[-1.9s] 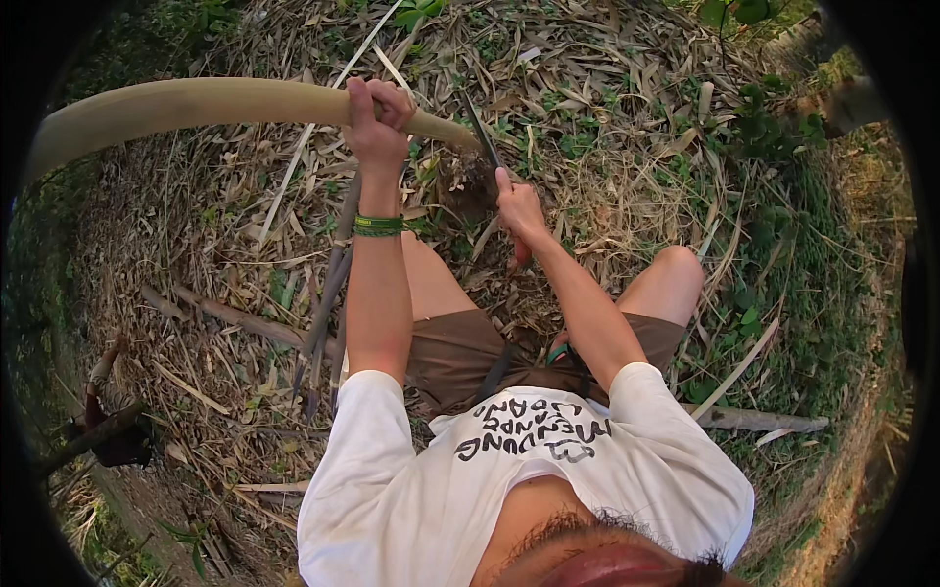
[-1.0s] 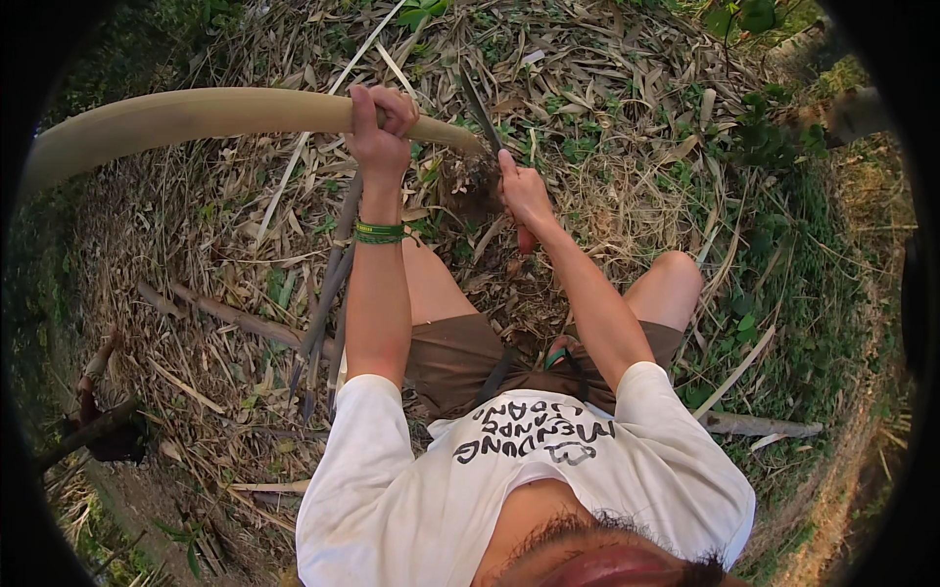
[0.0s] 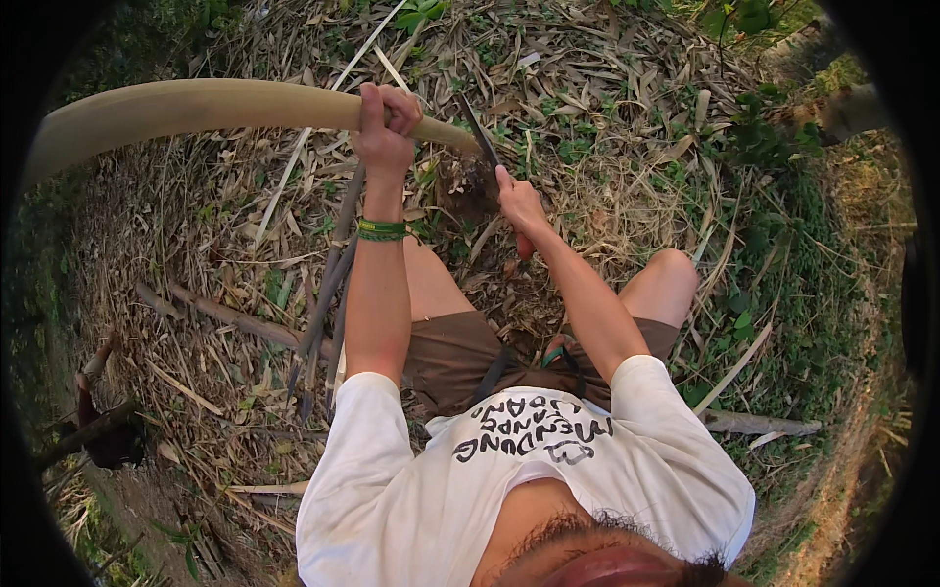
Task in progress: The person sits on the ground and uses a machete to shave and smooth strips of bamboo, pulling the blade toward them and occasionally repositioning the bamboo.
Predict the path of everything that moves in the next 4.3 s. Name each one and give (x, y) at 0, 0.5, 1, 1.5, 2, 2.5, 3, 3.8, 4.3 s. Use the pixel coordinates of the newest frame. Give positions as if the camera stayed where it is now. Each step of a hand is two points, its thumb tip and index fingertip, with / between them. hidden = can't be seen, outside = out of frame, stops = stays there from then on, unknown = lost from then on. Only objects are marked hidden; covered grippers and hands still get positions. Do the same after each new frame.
machete with a reddish handle: (489, 153) (487, 136) (486, 115) (491, 96) (496, 149) (496, 169) (493, 160) (491, 128) (489, 135)
wide bamboo slat with a tapered tip: (303, 104) (299, 107) (301, 114) (293, 115) (280, 95) (308, 48) (319, 53) (287, 117) (286, 110)
left hand: (356, 91)/(405, 122) (355, 89)/(402, 123) (351, 98)/(397, 132) (336, 94)/(388, 123) (303, 99)/(356, 83) (356, 57)/(382, 74) (373, 66)/(405, 78) (313, 109)/(361, 114) (318, 105)/(363, 113)
right hand: (498, 166)/(503, 199) (502, 152)/(503, 193) (500, 137)/(500, 179) (505, 119)/(501, 165) (507, 165)/(504, 202) (506, 187)/(504, 223) (500, 177)/(507, 207) (501, 145)/(501, 185) (501, 154)/(501, 194)

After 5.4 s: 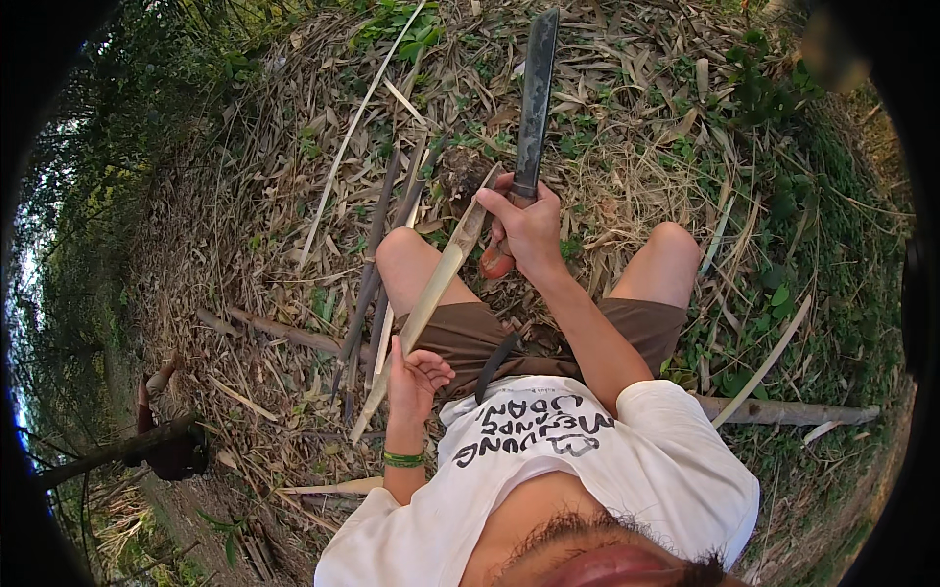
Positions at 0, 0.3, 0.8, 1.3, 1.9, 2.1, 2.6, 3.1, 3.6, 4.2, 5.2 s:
machete with a reddish handle: (532, 129) (522, 110) (505, 97) (467, 208) (624, 58) (470, 191) (477, 211) (502, 141) (486, 205) (573, 96) (540, 86)
wide bamboo slat with a tapered tip: (423, 308) (456, 254) (422, 283) (468, 297) (456, 308) (472, 291) (470, 291) (471, 298) (481, 300) (452, 309) (458, 305)
left hand: (391, 338)/(429, 345) (466, 269)/(443, 247) (434, 229)/(447, 243) (485, 222)/(499, 257) (468, 262)/(477, 299) (481, 224)/(493, 259) (481, 235)/(490, 271) (481, 233)/(487, 272) (499, 250)/(499, 287) (474, 256)/(477, 279) (459, 270)/(472, 302)
right hand: (481, 193)/(495, 188) (477, 192)/(489, 190) (547, 183)/(552, 182) (511, 226)/(564, 190) (642, 101)/(655, 136) (525, 218)/(568, 201) (519, 219)/(569, 186) (559, 189)/(587, 188) (534, 223)/(584, 196) (601, 141)/(610, 158) (576, 121)/(616, 139)

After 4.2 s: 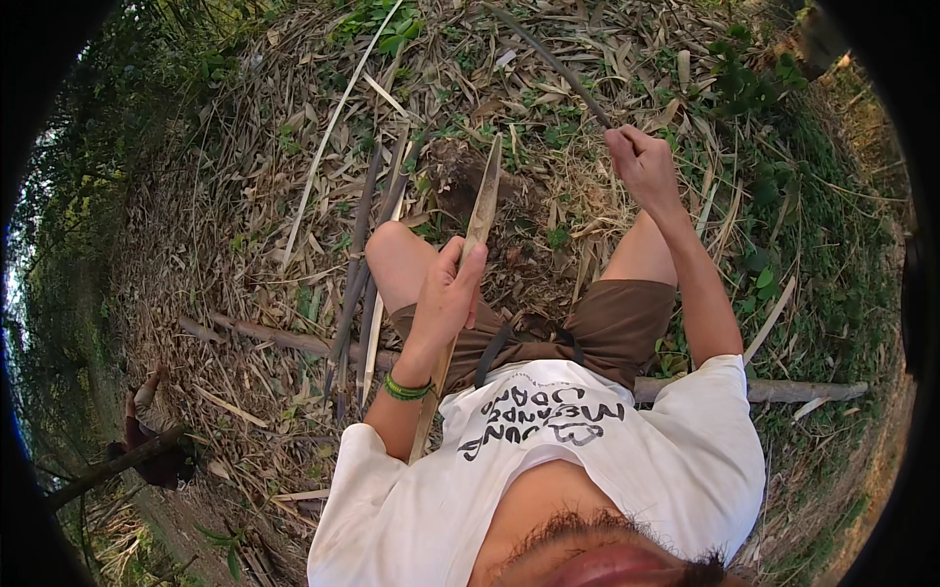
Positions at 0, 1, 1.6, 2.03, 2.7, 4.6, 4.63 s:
machete with a reddish handle: (576, 88) (541, 77) (464, 215) (623, 58) (458, 213) (446, 194) (444, 197)
wide bamboo slat with a tapered tip: (458, 301) (467, 296) (487, 285) (480, 295) (486, 285) (479, 274) (479, 274)
left hand: (481, 245)/(482, 269) (469, 260)/(481, 292) (485, 226)/(497, 271) (461, 279)/(489, 308) (493, 228)/(499, 261) (464, 201)/(496, 246) (464, 203)/(495, 247)
right hand: (605, 132)/(609, 150) (578, 112)/(614, 131) (510, 230)/(562, 206) (631, 91)/(647, 124) (510, 236)/(562, 210) (499, 227)/(551, 217) (496, 229)/(550, 218)

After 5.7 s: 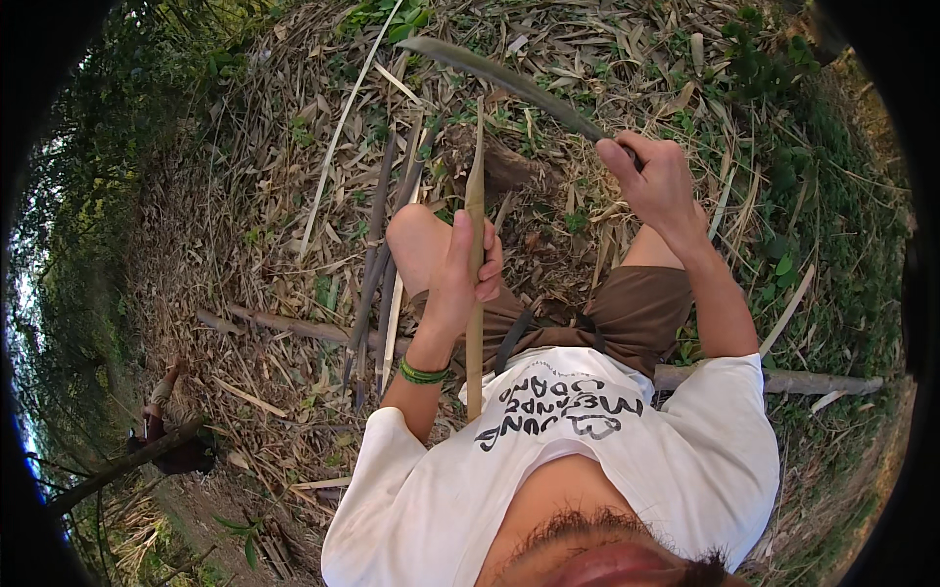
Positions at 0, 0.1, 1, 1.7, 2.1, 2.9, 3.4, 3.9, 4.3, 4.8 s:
machete with a reddish handle: (533, 95) (476, 161) (655, 40) (479, 230) (627, 37) (499, 176) (547, 75) (502, 168) (540, 108) (608, 40)
wide bamboo slat with a tapered tip: (474, 271) (483, 269) (468, 293) (490, 280) (508, 314) (494, 281) (480, 292) (494, 285) (486, 278) (526, 330)
left hand: (457, 212)/(488, 246) (474, 203)/(497, 234) (470, 255)/(482, 279) (521, 227)/(520, 225) (514, 288)/(506, 304) (522, 236)/(520, 245) (490, 250)/(499, 274) (499, 242)/(507, 276) (483, 232)/(497, 266) (534, 309)/(525, 323)
right hand: (597, 144)/(621, 160) (545, 195)/(590, 192) (665, 79)/(684, 120) (534, 241)/(589, 203) (641, 87)/(664, 106) (554, 206)/(603, 172) (608, 125)/(631, 136) (560, 171)/(605, 158) (599, 147)/(628, 159) (624, 81)/(651, 113)

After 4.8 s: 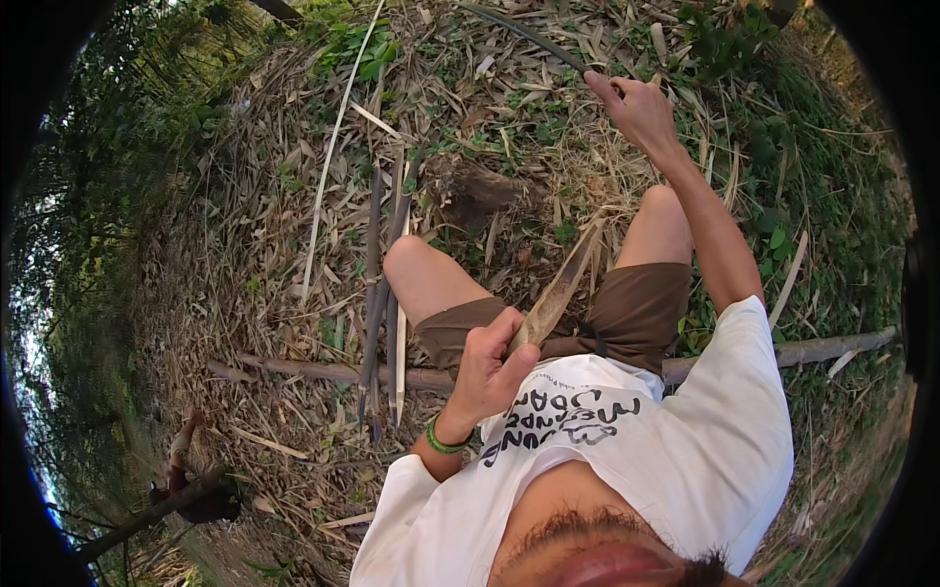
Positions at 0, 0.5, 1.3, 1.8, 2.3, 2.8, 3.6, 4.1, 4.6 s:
machete with a reddish handle: (554, 50) (446, 220) (468, 208) (469, 161) (452, 212) (447, 183) (429, 214) (441, 166) (483, 87)
wide bamboo slat with a tapered tip: (517, 349) (479, 294) (479, 301) (461, 310) (468, 313) (456, 319) (461, 313) (457, 314) (474, 328)
left hand: (520, 329)/(517, 342) (448, 242)/(499, 275) (477, 250)/(499, 279) (443, 256)/(478, 286) (462, 265)/(487, 292) (438, 264)/(470, 297) (457, 274)/(480, 302) (436, 265)/(471, 299) (469, 302)/(489, 328)
right hand: (575, 88)/(610, 114) (502, 234)/(554, 209) (519, 216)/(565, 180) (527, 182)/(575, 182) (498, 212)/(546, 185) (512, 200)/(560, 187) (483, 217)/(536, 187) (513, 184)/(563, 178) (531, 133)/(581, 138)

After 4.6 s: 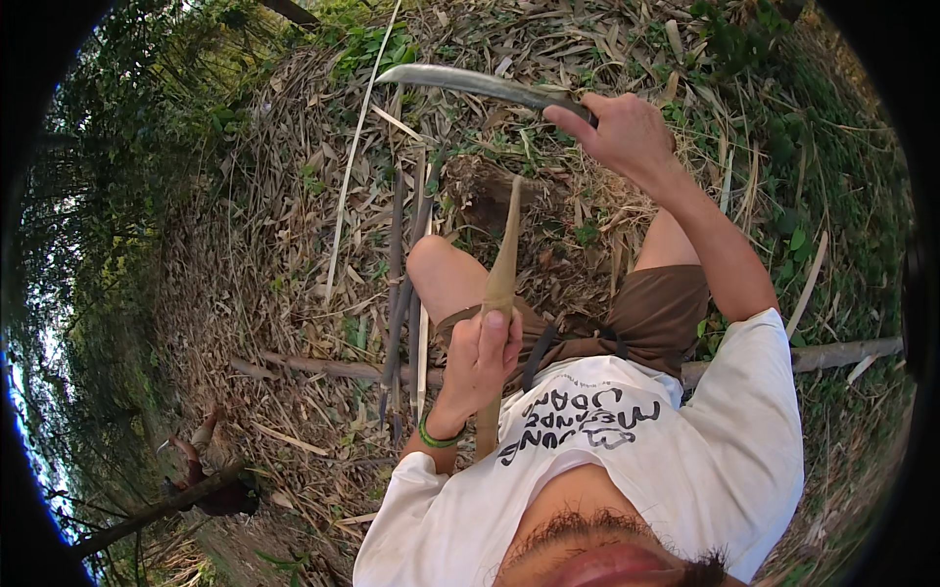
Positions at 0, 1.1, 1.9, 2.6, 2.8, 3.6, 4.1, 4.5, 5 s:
machete with a reddish handle: (502, 90) (462, 253) (467, 209) (606, 12) (502, 110) (531, 62) (455, 160) (462, 211) (512, 72)
wide bamboo slat with a tapered tip: (493, 326) (483, 290) (495, 286) (502, 318) (485, 290) (490, 292) (500, 294) (497, 287) (511, 298)
left hand: (488, 300)/(509, 326) (462, 232)/(495, 258) (481, 219)/(511, 251) (486, 267)/(509, 316) (465, 226)/(495, 268) (476, 228)/(499, 274) (491, 229)/(508, 279) (481, 216)/(504, 266) (498, 239)/(514, 292)
right hand: (550, 135)/(600, 139) (513, 262)/(559, 224) (527, 218)/(571, 188) (615, 54)/(646, 85) (563, 149)/(600, 150) (575, 117)/(601, 129) (516, 176)/(566, 164) (524, 221)/(569, 202) (550, 128)/(599, 133)

